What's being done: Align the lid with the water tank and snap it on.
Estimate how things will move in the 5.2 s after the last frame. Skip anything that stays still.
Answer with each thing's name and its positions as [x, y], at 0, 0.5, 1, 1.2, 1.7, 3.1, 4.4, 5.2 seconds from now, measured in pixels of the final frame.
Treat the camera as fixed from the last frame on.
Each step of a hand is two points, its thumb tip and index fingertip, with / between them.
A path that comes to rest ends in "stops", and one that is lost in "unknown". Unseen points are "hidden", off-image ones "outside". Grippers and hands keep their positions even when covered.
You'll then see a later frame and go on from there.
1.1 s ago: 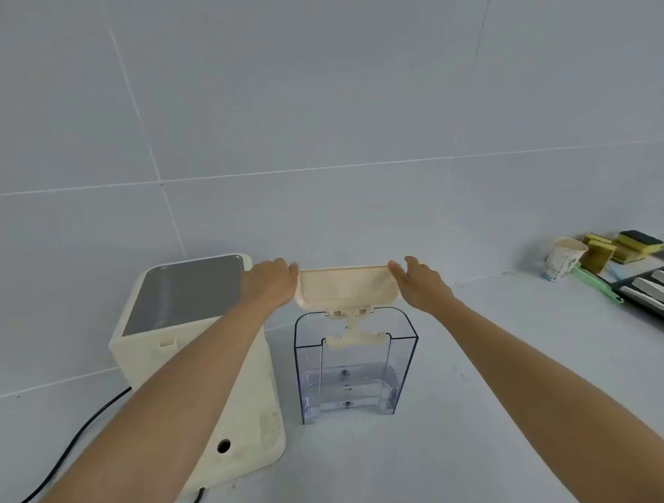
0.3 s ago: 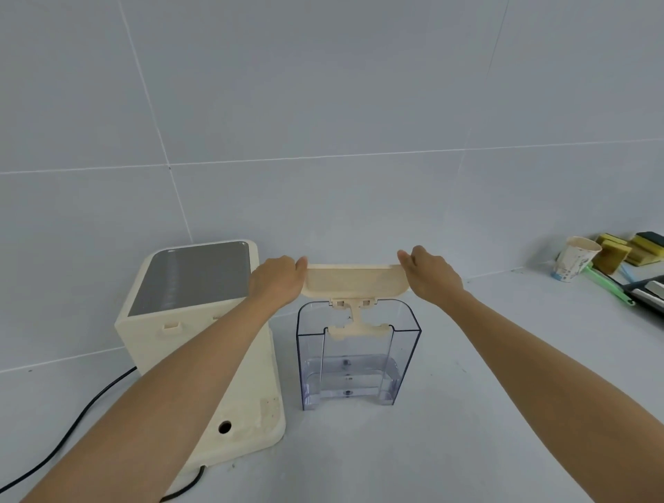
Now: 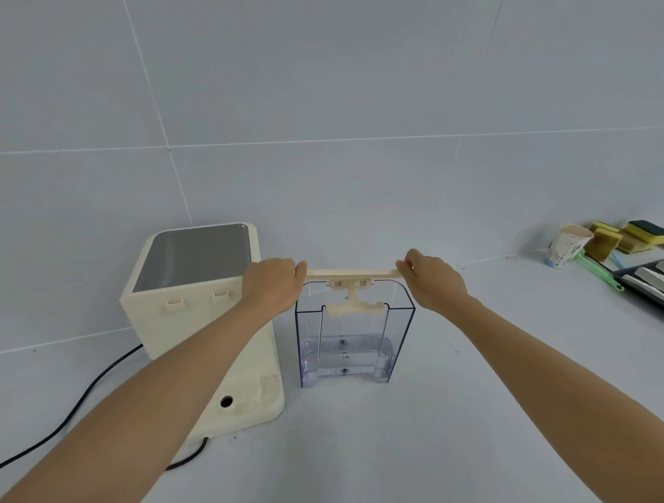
cream plastic tank lid: [352, 276] [349, 295] [348, 293] [351, 294] [351, 297] [342, 309] [345, 322] [344, 326]
clear plastic water tank: [349, 336] [349, 336] [349, 336] [350, 341] [351, 344] [341, 365] [340, 373] [340, 380]
left hand: [294, 257]/[285, 281] [301, 295]/[286, 304] [316, 300]/[304, 280] [325, 315]/[320, 275] [294, 310]/[314, 282] [391, 350]/[366, 317] [317, 355]/[307, 301] [312, 379]/[287, 321]
right hand: [405, 260]/[413, 271] [398, 296]/[408, 296] [391, 280]/[398, 269] [376, 277]/[384, 265] [364, 291]/[376, 285] [302, 288]/[306, 269] [371, 294]/[391, 311] [385, 348]/[392, 317]

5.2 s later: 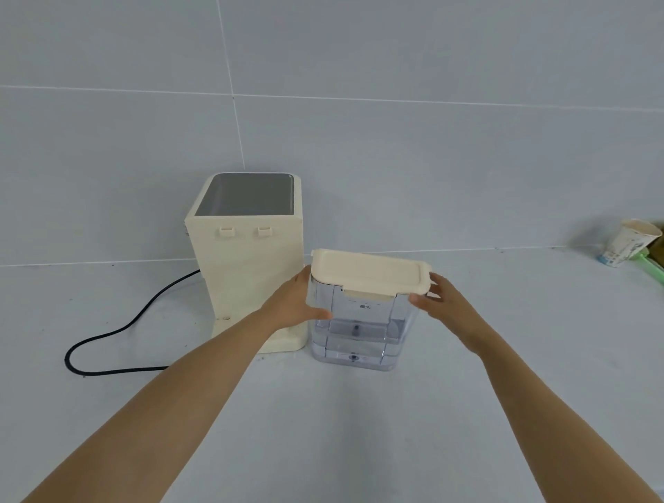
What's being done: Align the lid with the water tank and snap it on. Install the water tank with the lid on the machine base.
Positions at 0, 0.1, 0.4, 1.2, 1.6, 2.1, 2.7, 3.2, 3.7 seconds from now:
cream plastic tank lid: [370, 273] [371, 274] [371, 271] [348, 234] [285, 214] [252, 207] [247, 211] [249, 227] [249, 233]
clear plastic water tank: [361, 325] [362, 326] [361, 323] [341, 294] [281, 282] [252, 274] [248, 274] [249, 285] [250, 290]
left hand: [336, 314]/[319, 263] [337, 315]/[320, 268] [338, 312]/[319, 266] [312, 284]/[289, 244] [253, 271]/[229, 234] [220, 264]/[199, 234] [214, 265]/[202, 232] [217, 279]/[207, 246] [218, 283]/[205, 251]
right hand: [406, 295]/[418, 272] [398, 314]/[412, 282] [389, 323]/[407, 282] [373, 293]/[385, 265] [314, 274]/[327, 249] [281, 264]/[287, 230] [274, 266]/[285, 232] [276, 280]/[287, 246] [276, 285]/[290, 249]

